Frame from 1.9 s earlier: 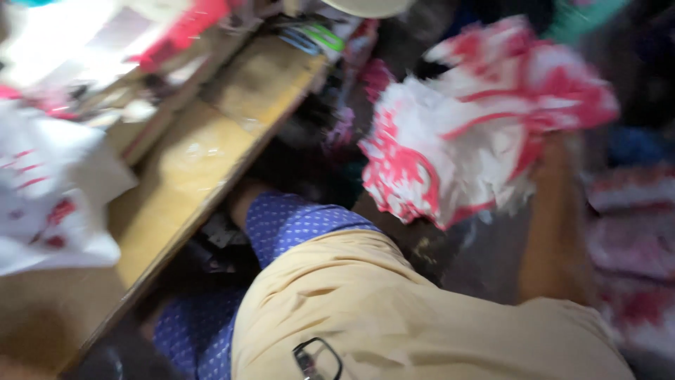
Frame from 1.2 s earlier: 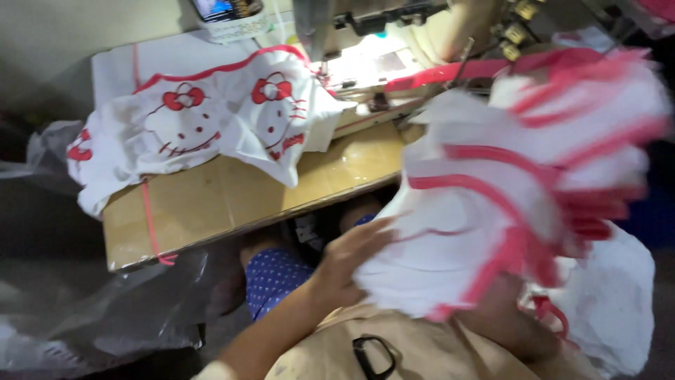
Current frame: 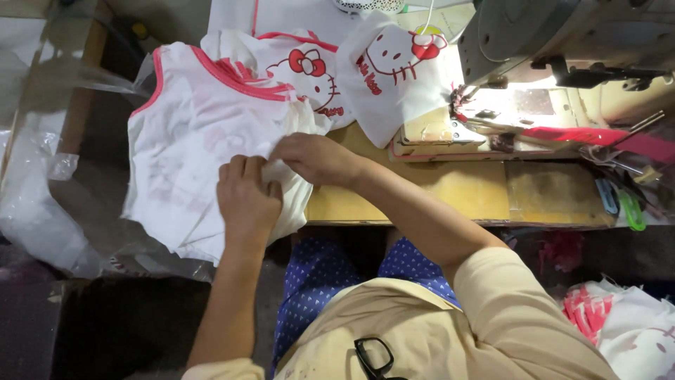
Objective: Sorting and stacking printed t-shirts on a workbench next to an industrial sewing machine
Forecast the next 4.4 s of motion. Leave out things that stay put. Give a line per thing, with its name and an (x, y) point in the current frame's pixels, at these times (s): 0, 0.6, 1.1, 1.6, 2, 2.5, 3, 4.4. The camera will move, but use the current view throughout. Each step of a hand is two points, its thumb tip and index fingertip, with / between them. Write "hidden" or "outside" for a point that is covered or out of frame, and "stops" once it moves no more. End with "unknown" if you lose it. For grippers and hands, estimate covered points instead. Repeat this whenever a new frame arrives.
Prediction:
stack of white pink-trimmed shirts: (216, 153) (227, 163) stops
white Hello Kitty shirt: (206, 148) (217, 153) (385, 190) (456, 197) (455, 183) (436, 182) (427, 157) (416, 91)
left hand: (273, 187)/(260, 169) (239, 216)/(239, 220) (395, 119)/(403, 106) (469, 142)/(477, 116) (423, 173)/(436, 156) (408, 105)/(401, 82) (405, 185)/(396, 134) (404, 175)/(400, 148)
right hand: (289, 151)/(272, 147) (282, 140)/(265, 119) (439, 189)/(432, 177) (496, 192)/(495, 199) (491, 183)/(492, 191) (468, 189)/(470, 197) (459, 185)/(465, 163) (454, 126)/(451, 108)

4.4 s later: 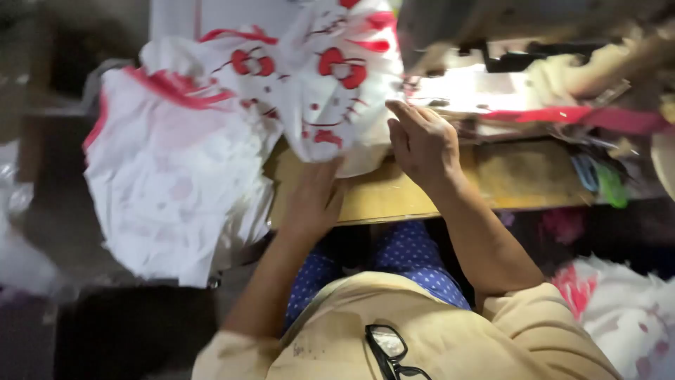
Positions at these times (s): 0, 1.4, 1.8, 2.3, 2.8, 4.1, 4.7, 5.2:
white Hello Kitty shirt: (337, 95) (321, 28) stops
white Hello Kitty shirt: (169, 164) (360, 205) (362, 204) (376, 203) (371, 190) (361, 160) (343, 90) (330, 92)
left hand: (345, 180)/(337, 153) (393, 151)/(397, 126) (394, 153)/(407, 133) (413, 134)/(411, 107) (343, 177)/(342, 165) (324, 194)/(326, 189) (335, 122)/(339, 103) (191, 192)/(177, 177)
right hand: (390, 125)/(384, 106) (419, 195)/(410, 189) (427, 184)/(426, 191) (445, 179)/(444, 185) (438, 188)/(439, 193) (420, 172)/(422, 149) (410, 144)/(406, 121) (267, 210)/(265, 203)

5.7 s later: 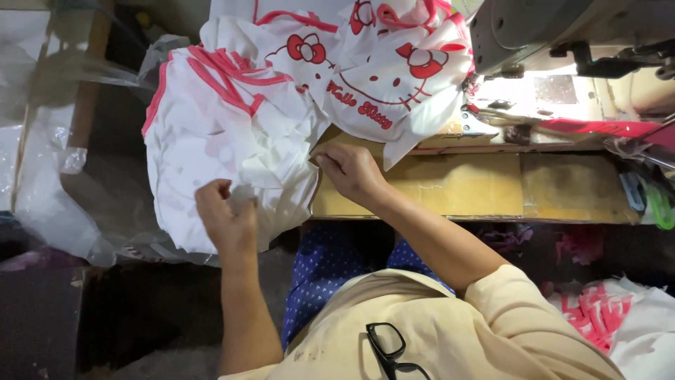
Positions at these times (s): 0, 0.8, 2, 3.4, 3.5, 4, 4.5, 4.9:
white Hello Kitty shirt: (221, 158) (236, 151) (403, 173) (414, 170) (408, 168) (415, 149) (409, 170) (408, 122)
left hand: (255, 195)/(231, 185) (180, 191)/(166, 182) (463, 154)/(477, 124) (406, 119)/(396, 95) (406, 100)/(392, 78) (415, 151)/(436, 111) (391, 178)/(422, 149) (393, 70)/(417, 59)
right hand: (316, 154)/(316, 160) (322, 167)/(318, 149) (470, 148)/(465, 121) (467, 201)/(467, 207) (462, 195)/(463, 200) (460, 175)/(462, 162) (473, 183)/(476, 166) (474, 126)/(469, 115)

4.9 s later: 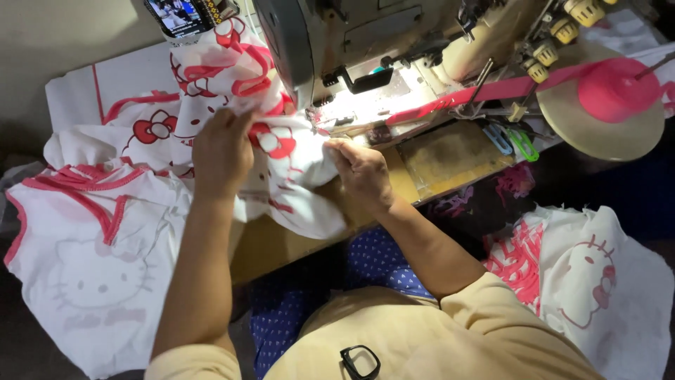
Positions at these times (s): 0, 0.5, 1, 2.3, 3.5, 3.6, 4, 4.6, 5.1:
white Hello Kitty shirt: (285, 164) (250, 149) (250, 136) stops
white Hello Kitty shirt: (97, 272) (97, 272) (100, 276) (284, 242) (313, 227) (315, 228) (328, 226) (332, 211) (305, 195)
left hand: (243, 128)/(258, 111) (271, 209)/(257, 184) (173, 301)/(171, 302) (313, 181)/(324, 165) (335, 177)/(328, 144) (335, 174)/(328, 144) (336, 170)/(324, 145) (290, 220)/(286, 194) (250, 140)/(241, 125)
right hand: (333, 151)/(323, 144) (283, 174)/(272, 161) (169, 262)/(154, 269) (351, 195)/(331, 181) (352, 194)/(346, 151) (361, 199)/(350, 185) (374, 202)/(376, 208) (380, 204)/(382, 206) (348, 190)/(351, 194)

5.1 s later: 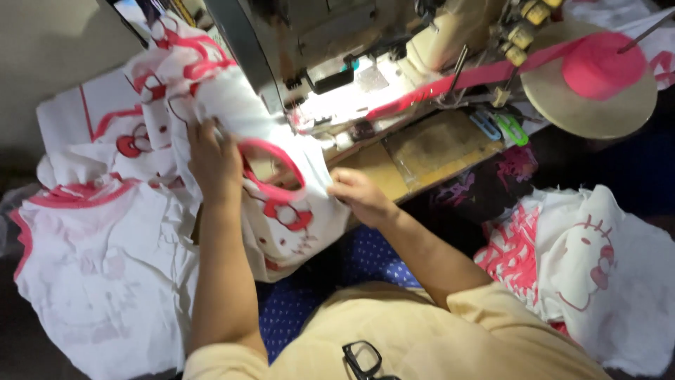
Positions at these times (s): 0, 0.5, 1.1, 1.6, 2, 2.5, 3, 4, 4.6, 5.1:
white Hello Kitty shirt: (283, 195) (274, 186) (271, 187) (241, 142) (222, 157) stops
white Hello Kitty shirt: (97, 280) (97, 280) (97, 280) (97, 280) (97, 280) (104, 288) (105, 287) (296, 230) (304, 216) (277, 205)
left hand: (229, 145)/(219, 132) (281, 230)/(281, 188) (265, 238)/(268, 226) (212, 134)/(210, 129) (242, 247)/(231, 229) (159, 294)/(160, 290) (164, 298)/(165, 300) (306, 171)/(295, 147) (261, 225)/(256, 213) (221, 138)/(208, 132)
right hand: (327, 187)/(331, 191) (339, 202)/(333, 181) (346, 204)/(337, 190) (305, 150)/(301, 145) (297, 191)/(282, 177) (182, 242)/(164, 243) (169, 252)/(146, 241) (358, 200)/(358, 203) (368, 211)/(371, 215) (326, 197)/(329, 201)

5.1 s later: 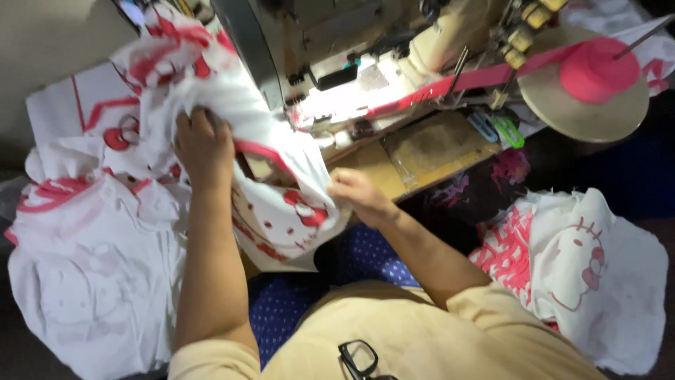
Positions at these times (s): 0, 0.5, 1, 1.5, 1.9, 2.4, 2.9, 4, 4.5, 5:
white Hello Kitty shirt: (276, 195) (278, 183) (247, 151) (184, 144) stops
white Hello Kitty shirt: (90, 280) (90, 280) (90, 280) (90, 280) (94, 285) (69, 298) (267, 230) (301, 200) (280, 193) (282, 187)
left hand: (219, 126)/(206, 120) (279, 242)/(291, 200) (220, 168)/(241, 137) (242, 233)/(231, 213) (164, 249)/(157, 252) (137, 327)/(123, 336) (295, 172)/(300, 150) (259, 202)/(252, 178) (219, 132)/(211, 117) (275, 227)/(264, 198)
right hand: (326, 188)/(329, 192) (342, 198)/(335, 174) (319, 152)/(308, 142) (276, 177)/(260, 162) (186, 237)/(179, 233) (125, 226)/(86, 220) (326, 209)/(319, 199) (360, 202)/(361, 207) (328, 182)/(330, 184) (338, 189)/(332, 171)

